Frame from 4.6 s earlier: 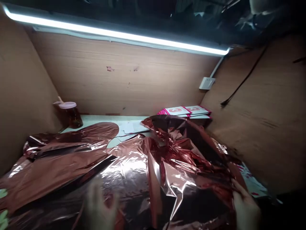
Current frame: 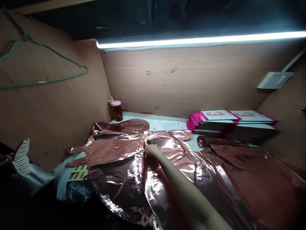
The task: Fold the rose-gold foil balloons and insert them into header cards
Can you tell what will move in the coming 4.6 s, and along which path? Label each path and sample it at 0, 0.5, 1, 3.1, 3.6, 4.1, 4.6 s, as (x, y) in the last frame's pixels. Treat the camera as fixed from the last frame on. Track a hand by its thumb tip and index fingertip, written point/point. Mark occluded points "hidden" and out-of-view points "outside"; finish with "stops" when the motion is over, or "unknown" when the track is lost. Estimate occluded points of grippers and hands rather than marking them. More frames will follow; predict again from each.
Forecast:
rose-gold foil balloon: (170, 179) (171, 186) (166, 178) (174, 185) (180, 180) (177, 182) (174, 182)
right hand: (143, 150)/(146, 147) (199, 191)/(183, 178) (190, 175)/(190, 181) (209, 204)/(210, 211) (199, 189)/(204, 197) (179, 199)/(176, 181) (173, 156)/(173, 155)

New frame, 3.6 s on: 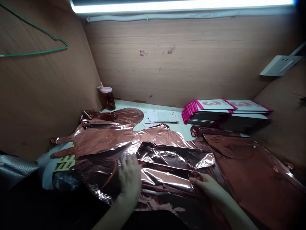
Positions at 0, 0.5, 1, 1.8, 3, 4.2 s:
rose-gold foil balloon: (170, 167) (167, 169) (164, 169) (156, 171) (160, 169) (163, 175)
left hand: (140, 162)/(139, 156) (164, 176)/(158, 158) (157, 176)/(150, 157) (154, 175)/(153, 159) (151, 179)/(150, 187) (159, 165)/(157, 166)
right hand: (187, 176)/(191, 182) (168, 184)/(166, 168) (165, 144)/(165, 143) (172, 208)/(156, 190) (169, 171)/(168, 174) (168, 170)/(167, 158)

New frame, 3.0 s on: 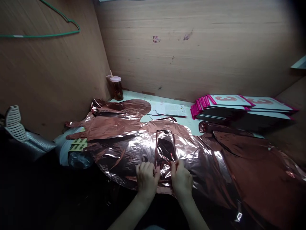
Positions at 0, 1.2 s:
rose-gold foil balloon: (165, 160) (168, 166)
left hand: (156, 168)/(155, 176) (165, 157)/(162, 157)
right hand: (174, 163)/(173, 166) (173, 162)/(172, 151)

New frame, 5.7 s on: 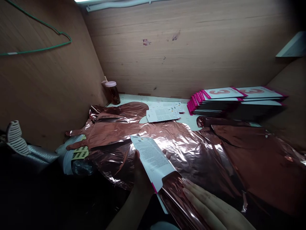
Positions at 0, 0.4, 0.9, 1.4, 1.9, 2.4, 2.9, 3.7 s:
rose-gold foil balloon: (178, 201) (172, 197) (174, 212) hidden hidden hidden hidden hidden
white and pink header card: (153, 163) (150, 161) (159, 174) (172, 161) (167, 155) (168, 156) stops
left hand: (138, 150)/(161, 147) (139, 153)/(159, 148) (143, 148)/(156, 146) (166, 140)/(159, 130) (170, 155)/(172, 144) (169, 154)/(172, 144) unknown
right hand: (199, 221)/(187, 193) (180, 201)/(177, 180) (164, 196)/(158, 183) unknown

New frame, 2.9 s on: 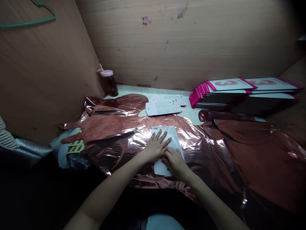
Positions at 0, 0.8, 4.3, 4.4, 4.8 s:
rose-gold foil balloon: (129, 137) (129, 137) (130, 140) (131, 143) (127, 147)
right hand: (163, 158)/(164, 161) (172, 201)/(171, 207) (86, 154)/(90, 153) (88, 151)/(93, 150) (84, 142)/(96, 145)

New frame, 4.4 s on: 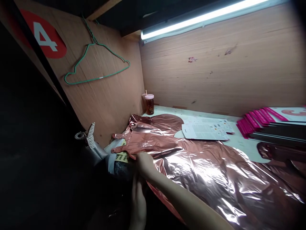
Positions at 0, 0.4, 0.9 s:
rose-gold foil balloon: (179, 165) (175, 169) (171, 163)
left hand: (139, 176)/(139, 168) (136, 156)/(126, 153) (134, 155)/(127, 147)
right hand: (133, 161)/(136, 161) (134, 153)/(142, 158) (172, 133)/(166, 131)

